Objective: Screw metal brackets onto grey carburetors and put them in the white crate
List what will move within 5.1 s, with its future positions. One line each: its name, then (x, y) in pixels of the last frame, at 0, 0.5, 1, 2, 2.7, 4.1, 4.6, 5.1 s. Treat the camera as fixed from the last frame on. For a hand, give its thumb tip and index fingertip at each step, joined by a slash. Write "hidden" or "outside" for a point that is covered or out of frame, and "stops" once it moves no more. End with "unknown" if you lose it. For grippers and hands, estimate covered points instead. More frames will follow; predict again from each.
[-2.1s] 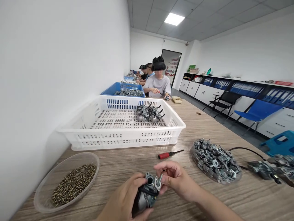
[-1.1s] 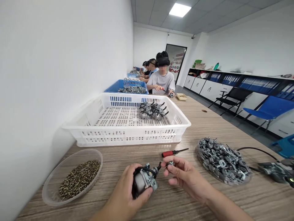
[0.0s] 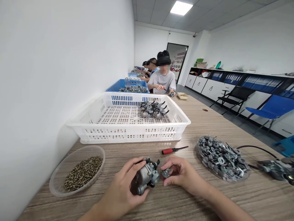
grey carburetor with black hose: (146, 176) (153, 185) (150, 186) (147, 175) (151, 185) (152, 191) stops
small metal bracket: (167, 173) (170, 166) (168, 177) (168, 169) (166, 176) (159, 178) (157, 178) (157, 175)
left hand: (143, 185)/(147, 163) (150, 197)/(157, 174) (145, 198)/(136, 193) (133, 191)/(144, 179) (152, 203)/(152, 167) (157, 212)/(156, 171) (153, 209)/(156, 168) (151, 202)/(156, 166)
right hand: (162, 188)/(162, 171) (167, 175)/(167, 163) (163, 190)/(163, 176) (164, 177)/(164, 167) (162, 184)/(163, 176) (159, 189)/(157, 175) (159, 189)/(159, 177) (156, 183)/(157, 174)

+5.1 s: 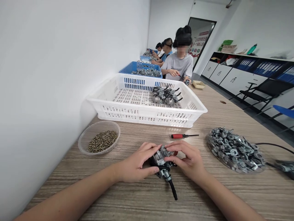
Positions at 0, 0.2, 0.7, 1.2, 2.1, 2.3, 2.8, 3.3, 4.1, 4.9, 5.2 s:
small brass screw: hidden hidden hidden hidden hidden hidden hidden hidden hidden (182, 145) (175, 149)
left hand: (160, 172)/(166, 146) (159, 172)/(166, 145) (158, 171)/(165, 145) (131, 141)/(140, 137) (107, 139)/(105, 142) (108, 136)/(105, 139) (105, 136)/(105, 134) (127, 135)/(128, 138) (189, 177)/(182, 185) (168, 150)/(169, 143) (166, 156)/(174, 150)
right hand: (165, 159)/(167, 152) (165, 158)/(164, 150) (164, 156)/(168, 146) (162, 156)/(165, 144) (166, 157)/(169, 147) (166, 159)/(169, 146) (167, 163)/(171, 143) (180, 160)/(183, 149) (178, 177)/(179, 175) (183, 147)/(182, 148) (177, 150)/(176, 151)

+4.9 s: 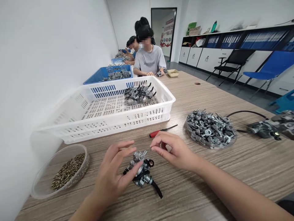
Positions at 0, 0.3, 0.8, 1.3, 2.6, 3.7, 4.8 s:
small metal bracket: (141, 156) (142, 155) (141, 157) (140, 157) (140, 157) (142, 161) (146, 163)
small brass screw: (151, 148) (146, 155) (144, 157) (142, 158) (142, 160) (143, 164) hidden
left hand: (136, 159)/(135, 152) (139, 164)/(144, 157) (139, 162)/(141, 158) (140, 162)/(139, 157) (138, 164)/(139, 160) (139, 168)/(138, 159) (142, 175)/(140, 161)
right hand: (152, 150)/(152, 151) (148, 155)/(147, 155) (146, 156)/(146, 156) (145, 159)/(143, 158) (148, 161)/(143, 163) (143, 164)/(147, 163) (159, 135)/(157, 132)

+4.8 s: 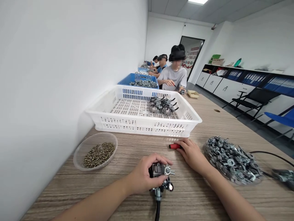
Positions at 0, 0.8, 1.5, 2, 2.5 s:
red-handled screwdriver: (178, 146) (191, 145) (189, 148) (185, 153) (190, 149)
left hand: (166, 179)/(167, 166) (166, 182)/(166, 169) (166, 182)/(166, 170) stops
right hand: (177, 148)/(175, 145) (206, 139)/(203, 134) (198, 145)/(196, 138) (194, 153)/(194, 146) (202, 145)/(200, 139)

